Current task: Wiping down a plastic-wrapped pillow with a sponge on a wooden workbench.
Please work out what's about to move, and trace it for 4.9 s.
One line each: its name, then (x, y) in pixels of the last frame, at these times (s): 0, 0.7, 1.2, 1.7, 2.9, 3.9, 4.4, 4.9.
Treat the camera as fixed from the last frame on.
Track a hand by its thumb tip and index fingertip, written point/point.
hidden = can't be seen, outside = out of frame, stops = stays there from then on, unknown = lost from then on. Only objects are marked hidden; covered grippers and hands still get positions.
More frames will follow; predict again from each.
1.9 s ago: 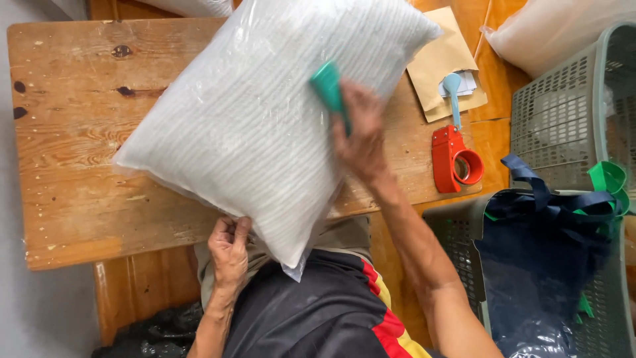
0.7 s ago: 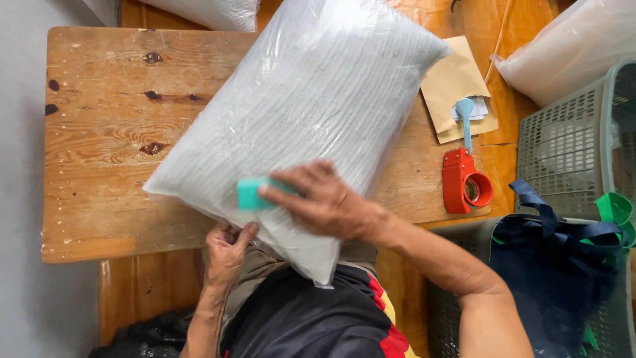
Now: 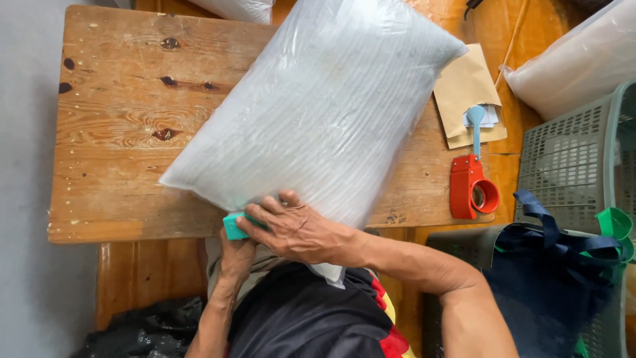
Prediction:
plastic-wrapped white pillow: (318, 124) (314, 127) (314, 128) (308, 131) (311, 131) (308, 132) (309, 126) (303, 97)
green sponge brush: (243, 225) (217, 172) (223, 104) (241, 70) (166, 118) (220, 129) (282, 197) (316, 89)
left hand: (261, 227)/(256, 219) (247, 191)/(219, 175) (251, 196)/(223, 180) (254, 195)/(214, 174) (255, 200)/(221, 178) (244, 198)/(217, 175) (205, 171)/(199, 165) (185, 96)/(193, 115)
right hand: (259, 231)/(238, 217) (245, 184)/(215, 159) (243, 121)/(236, 102) (248, 97)/(245, 77) (189, 135)/(191, 122) (260, 142)/(230, 126) (308, 210)/(295, 185) (320, 114)/(330, 83)

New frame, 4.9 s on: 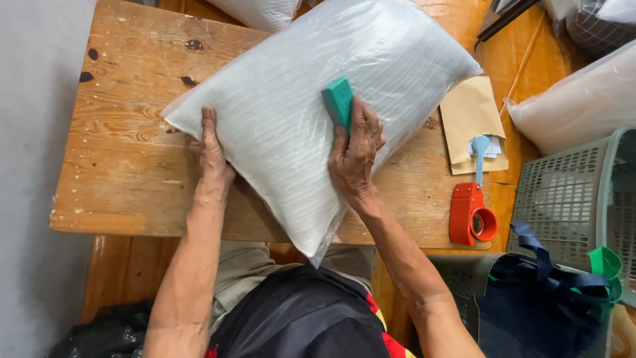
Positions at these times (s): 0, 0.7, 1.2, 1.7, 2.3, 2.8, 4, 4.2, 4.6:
green sponge brush: (340, 104) (287, 255) (297, 236) (357, 181) (293, 220) (209, 146) (279, 186) (211, 164) (181, 139)
left hand: (211, 95)/(213, 114) (236, 136)/(240, 147) (271, 175)/(273, 182) (260, 182)/(265, 195) (249, 189)/(247, 186) (248, 193)/(216, 189) (279, 194)/(248, 171) (235, 175)/(197, 156) (205, 147)/(163, 133)
right hand: (340, 128)/(354, 100) (299, 263)/(288, 251) (313, 241)/(305, 222) (351, 198)/(365, 177) (308, 223)/(290, 212) (236, 156)/(207, 132) (306, 90)/(312, 61) stops

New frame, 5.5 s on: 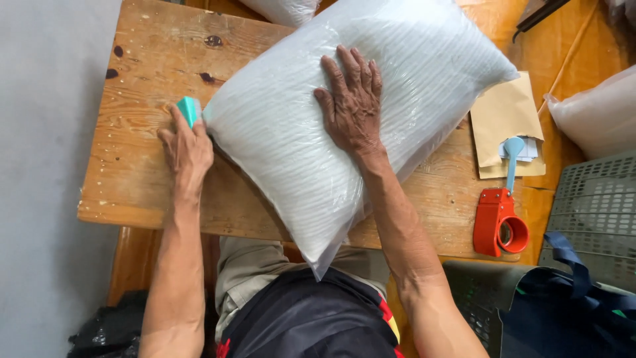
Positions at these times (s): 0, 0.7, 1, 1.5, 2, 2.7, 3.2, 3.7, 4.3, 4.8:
plastic-wrapped white pillow: (353, 109) (343, 115) (346, 116) (346, 116) (349, 115) (335, 109) (339, 107) (343, 111) (338, 110) (325, 128)
green sponge brush: (188, 112) (333, 266) (309, 225) (350, 242) (466, 119) (369, 212) (538, 65) (431, 160) (429, 173) (434, 169)
left hand: (193, 119)/(165, 105) (327, 272)/(329, 247) (305, 236)/(306, 214) (346, 261)/(349, 207) (336, 127)/(323, 71) (321, 118)/(311, 67) (314, 131)/(306, 76) (314, 148)/(303, 86) (331, 220)/(353, 215) (267, 196)/(230, 155)
right hand: (319, 87)/(325, 53) (328, 95)/(334, 64) (334, 107)/(351, 64) (370, 258)/(364, 232) (457, 144)/(488, 122) (378, 223)/(387, 202) (505, 82)/(543, 68) (421, 176)/(438, 151) (406, 186)/(415, 168) (427, 174)/(429, 154)

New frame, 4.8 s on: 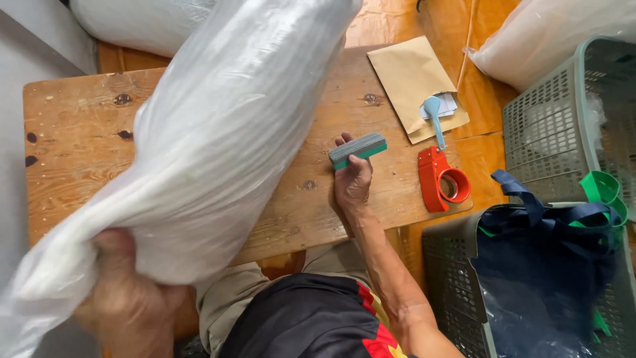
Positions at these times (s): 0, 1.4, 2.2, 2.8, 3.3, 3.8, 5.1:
plastic-wrapped white pillow: (214, 149) (137, 155) (179, 177) (175, 176) (171, 182) (173, 180) (180, 168)
green sponge brush: (358, 151) (267, 8) (340, 239) (300, 126) (304, 66) (286, 75) (344, 204)
left hand: (124, 230)/(94, 204) (6, 290)/(45, 247) (30, 186)/outside (279, 188)/(253, 121) (288, 201)/(256, 136) (288, 208)/(256, 143) (303, 148)/(292, 96)
right hand: (351, 157)/(350, 139) (265, 16)/(266, 20) (333, 246)/(341, 216) (313, 143)/(308, 113) (310, 74)/(306, 59) (295, 78)/(289, 65) (352, 216)/(339, 193)

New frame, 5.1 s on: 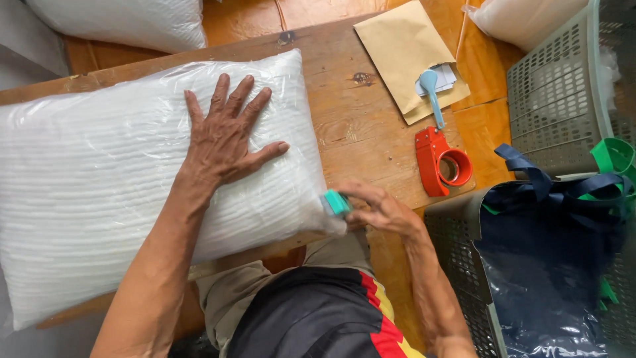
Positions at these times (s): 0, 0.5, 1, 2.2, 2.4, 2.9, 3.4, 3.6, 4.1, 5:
plastic-wrapped white pillow: (159, 179) (155, 188) (153, 184) (179, 177) (173, 176) (166, 180) (159, 183) (151, 186) (141, 190) (157, 194)
green sponge brush: (336, 203) (289, 57) (324, 229) (328, 222) (362, 212) (329, 176) (295, 72) (300, 56) (281, 45) (308, 112)
left hand: (285, 149)/(268, 91) (291, 153)/(266, 94) (295, 145)/(259, 88) (297, 135)/(260, 82) (296, 138)/(259, 82) (293, 146)/(258, 82) (293, 156)/(275, 99) (295, 160)/(275, 111) (295, 163)/(272, 115) (289, 153)/(270, 105)
right hand: (345, 215)/(329, 191) (300, 80)/(288, 43) (342, 232)/(315, 217) (340, 231)/(339, 210) (350, 224)/(369, 215) (328, 193)/(338, 164) (297, 95)/(305, 61) (302, 74)/(307, 56) (289, 46)/(296, 55) (312, 132)/(306, 102)

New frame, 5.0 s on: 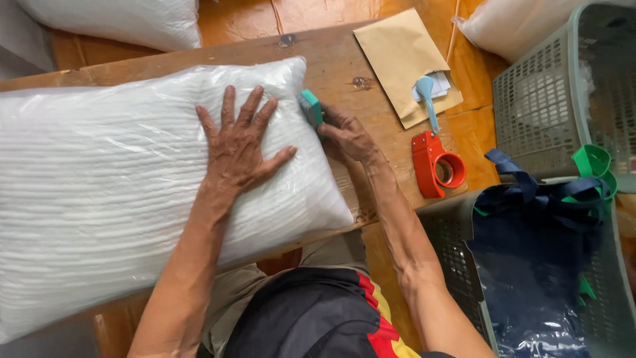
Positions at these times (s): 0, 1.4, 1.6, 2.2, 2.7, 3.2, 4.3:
plastic-wrapped white pillow: (159, 189) (171, 184) (174, 185) (171, 179) (179, 172) (180, 177) (171, 177)
green sponge brush: (311, 109) (287, 243) (290, 240) (341, 135) (238, 252) (316, 136) (287, 137)
left hand: (294, 150)/(275, 101) (296, 126)/(275, 85) (293, 133)/(270, 76) (63, 246)/(2, 241) (118, 265)/(93, 249) (107, 262)/(91, 258) (107, 274)/(72, 257)
right hand: (315, 129)/(310, 99) (289, 254)/(299, 231) (292, 258)/(296, 231) (344, 148)/(352, 127) (257, 250)/(247, 230) (306, 160)/(322, 137) (300, 155)/(303, 125)

